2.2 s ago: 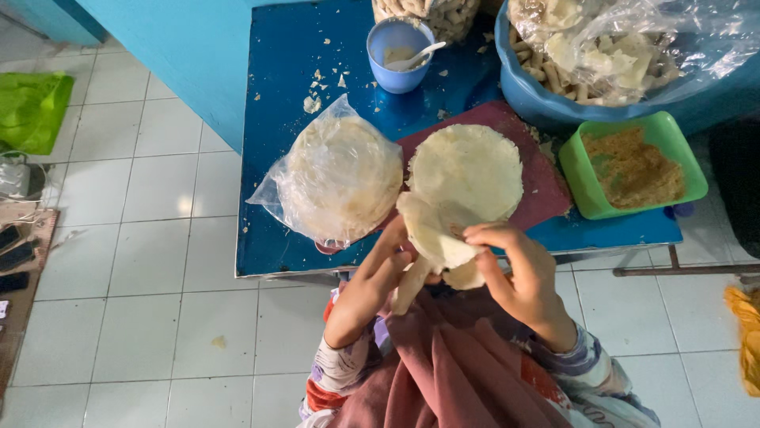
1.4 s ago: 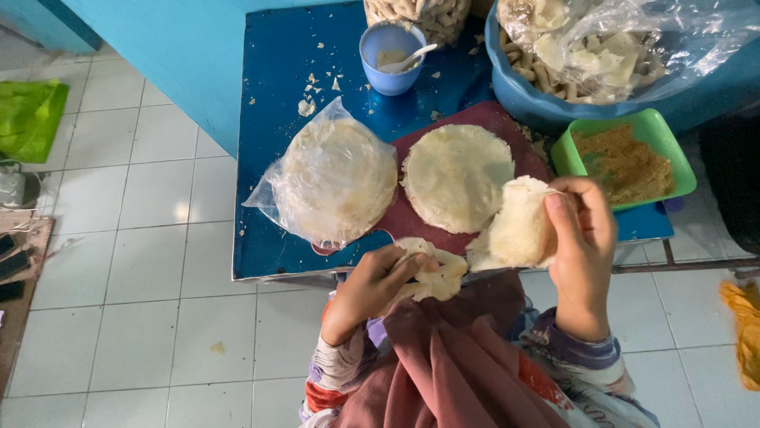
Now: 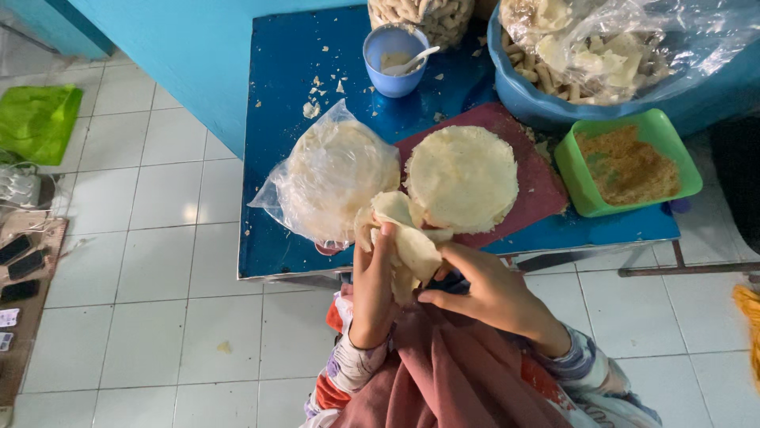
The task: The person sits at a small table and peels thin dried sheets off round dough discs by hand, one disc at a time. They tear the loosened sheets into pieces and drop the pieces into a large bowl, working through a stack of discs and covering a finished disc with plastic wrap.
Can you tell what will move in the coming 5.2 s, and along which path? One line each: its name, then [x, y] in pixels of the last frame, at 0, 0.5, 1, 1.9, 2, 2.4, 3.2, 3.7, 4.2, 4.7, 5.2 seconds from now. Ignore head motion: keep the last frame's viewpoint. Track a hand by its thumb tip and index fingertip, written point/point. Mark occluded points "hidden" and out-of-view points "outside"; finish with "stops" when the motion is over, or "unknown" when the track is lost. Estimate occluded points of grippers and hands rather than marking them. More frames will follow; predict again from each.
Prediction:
torn thin dough sheets: [406, 244] [414, 227] [424, 224] [432, 231] [432, 231] [439, 231] [339, 245] [353, 240] [369, 236] [371, 231] [405, 245]
thin round dough sheet: hidden hidden hidden hidden hidden hidden [529, 188] [461, 177] stops
left hand: [387, 229]/[394, 217] [397, 263]/[407, 214] [410, 260]/[419, 201] [403, 253]/[412, 211] [412, 256]/[414, 220] [419, 254]/[417, 230] [311, 251]/[325, 209] [325, 246]/[339, 206] [345, 242]/[361, 200] [348, 239]/[362, 199] [372, 247]/[403, 204]
right hand: [426, 299]/[430, 260] [437, 266]/[420, 249] [426, 272]/[441, 248] [482, 220]/[486, 220] [473, 232]/[471, 215] [461, 221]/[469, 215] [553, 137]/[554, 136] [444, 190]/[441, 173] [442, 196]/[442, 184] [433, 200]/[422, 158] [442, 225]/[437, 201]

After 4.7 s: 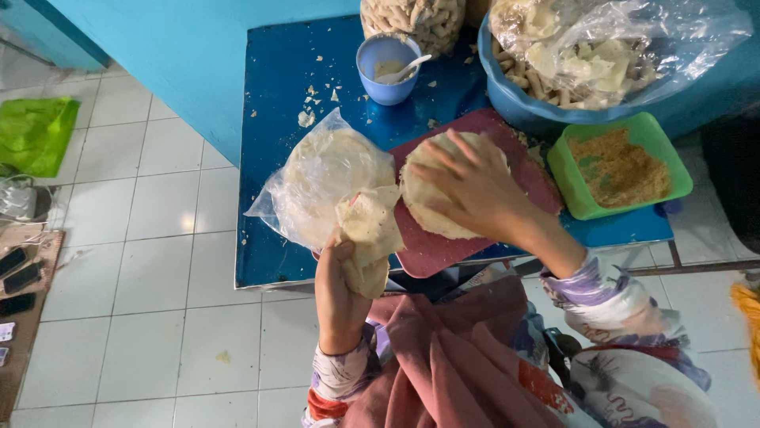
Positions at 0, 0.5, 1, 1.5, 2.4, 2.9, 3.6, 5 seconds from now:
torn thin dough sheets: [368, 238] [402, 251] [398, 249] [399, 240] [418, 280] [450, 244] [415, 284] [443, 239]
thin round dough sheet: hidden hidden [453, 202] [457, 186] [455, 174] stops
left hand: [345, 246]/[359, 206] [369, 254]/[399, 210] [384, 243]/[397, 208] [389, 233]/[398, 193] [400, 278]/[435, 244] [404, 250]/[404, 230] [408, 255]/[405, 224] [405, 239]/[411, 222]
right hand: [429, 206]/[417, 164] [438, 231]/[433, 206] [457, 173]/[455, 165] [449, 140]/[454, 134] [462, 267]/[412, 231] [487, 222]/[483, 218] [426, 267]/[409, 252] [480, 224]/[485, 208]

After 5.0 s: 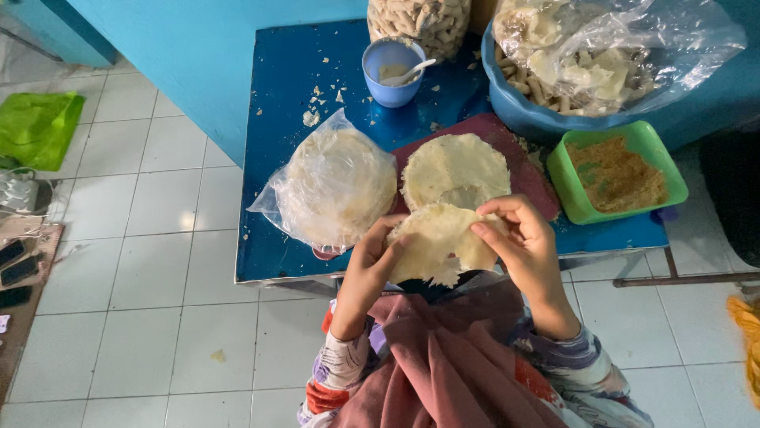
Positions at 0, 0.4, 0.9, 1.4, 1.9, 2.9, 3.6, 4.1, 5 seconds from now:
torn thin dough sheets: [442, 241] [451, 234] [453, 233] [461, 234] [460, 184] [455, 184] [455, 175] stops
left hand: [404, 240]/[411, 224] [379, 225]/[411, 214] [421, 238]/[424, 217] [424, 238]/[422, 215] [427, 186]/[412, 150] [402, 196]/[404, 165] [421, 212]/[434, 186] [427, 200]/[436, 182] [424, 193]/[434, 180]
right hand: [479, 228]/[484, 211] [489, 215]/[495, 202] [494, 213]/[497, 201] [490, 211]/[491, 198] [467, 141]/[465, 121] [487, 157]/[485, 144] [442, 214]/[450, 202] [433, 213]/[449, 198] [427, 221]/[441, 197]

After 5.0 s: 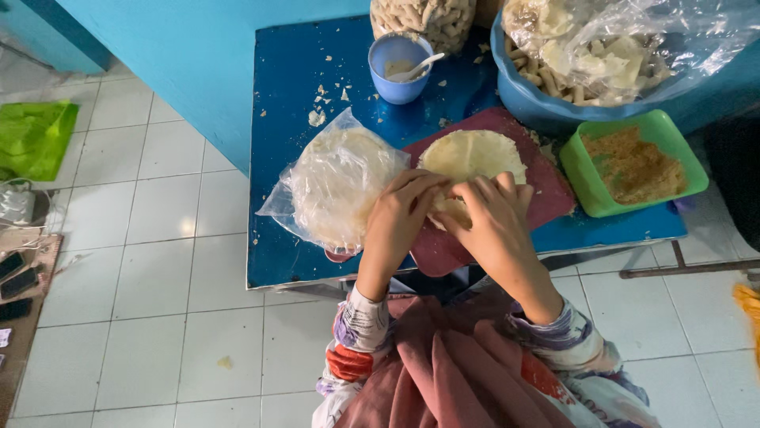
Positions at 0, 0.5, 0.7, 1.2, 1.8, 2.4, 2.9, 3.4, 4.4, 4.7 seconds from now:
left hand: [434, 191]/[443, 177] [436, 192]/[444, 177] [436, 191]/[443, 179] [442, 179]/[444, 158] [443, 193]/[456, 162] [442, 194]/[458, 164] [445, 196]/[461, 164] [487, 194]/[496, 164] [429, 190]/[431, 156] [462, 209]/[458, 172]
right hand: [437, 219]/[451, 194] [449, 231]/[448, 223] [476, 224]/[480, 214] [522, 168]/[526, 160] [506, 164]/[511, 160] [504, 157]/[512, 153] [518, 164]/[526, 159] [497, 190]/[506, 176] [539, 189]/[543, 174] [516, 208]/[523, 195]

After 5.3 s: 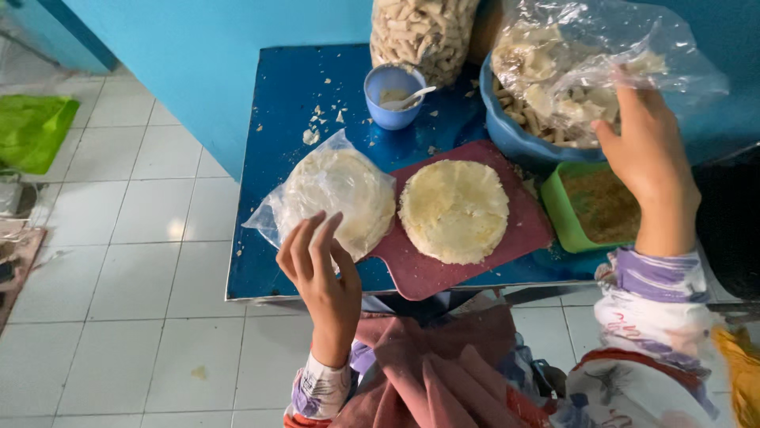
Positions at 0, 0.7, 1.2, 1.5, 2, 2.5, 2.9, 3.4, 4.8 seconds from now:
clear plastic bag: [327, 196] [335, 217] [332, 215] [342, 220] [355, 222] [354, 224] [363, 227] [315, 247] [291, 159]
stack of round dough sheets: [340, 200] [340, 200] [340, 200] [340, 200] [337, 206] [330, 234] [338, 243] [366, 245] [417, 217]
left hand: [333, 243]/[335, 216] [387, 326]/[396, 310] [379, 286]/[382, 259] [406, 287]/[396, 248] [300, 238]/[298, 237] [295, 238]/[248, 205] [279, 237]/[262, 211] [178, 273]/[188, 252] [369, 248]/[392, 222]
right hand: [598, 117]/[614, 76] [422, 305]/[405, 300] [405, 293]/[390, 279] [345, 257]/[328, 224] [351, 235]/[329, 197] [392, 263]/[390, 219] [396, 270]/[393, 226] [404, 260]/[399, 222] [425, 306]/[409, 271]

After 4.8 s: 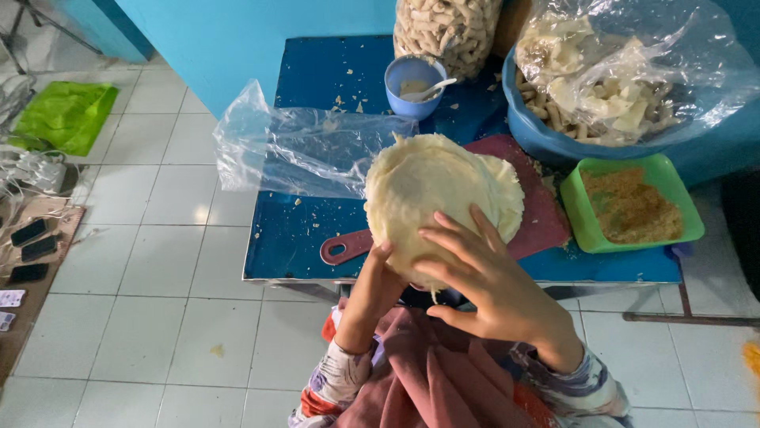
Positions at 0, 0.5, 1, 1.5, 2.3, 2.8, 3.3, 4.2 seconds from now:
stack of round dough sheets: [430, 208] [436, 249] [463, 248] [457, 253] [443, 238] [442, 238] [447, 242] [464, 263]
left hand: [383, 239]/[407, 215] [379, 265]/[415, 240] [427, 285]/[442, 244] [418, 283]/[437, 239] [395, 263]/[425, 240] [450, 296]/[448, 262] [448, 282]/[451, 258] [438, 287]/[447, 256]
right hand: [435, 299]/[421, 263] [462, 278]/[446, 282] [456, 285]/[463, 262] [508, 262]/[509, 262] [459, 308]/[459, 286] [466, 273]/[469, 261] [475, 264]/[457, 255] [527, 211]/[514, 179]

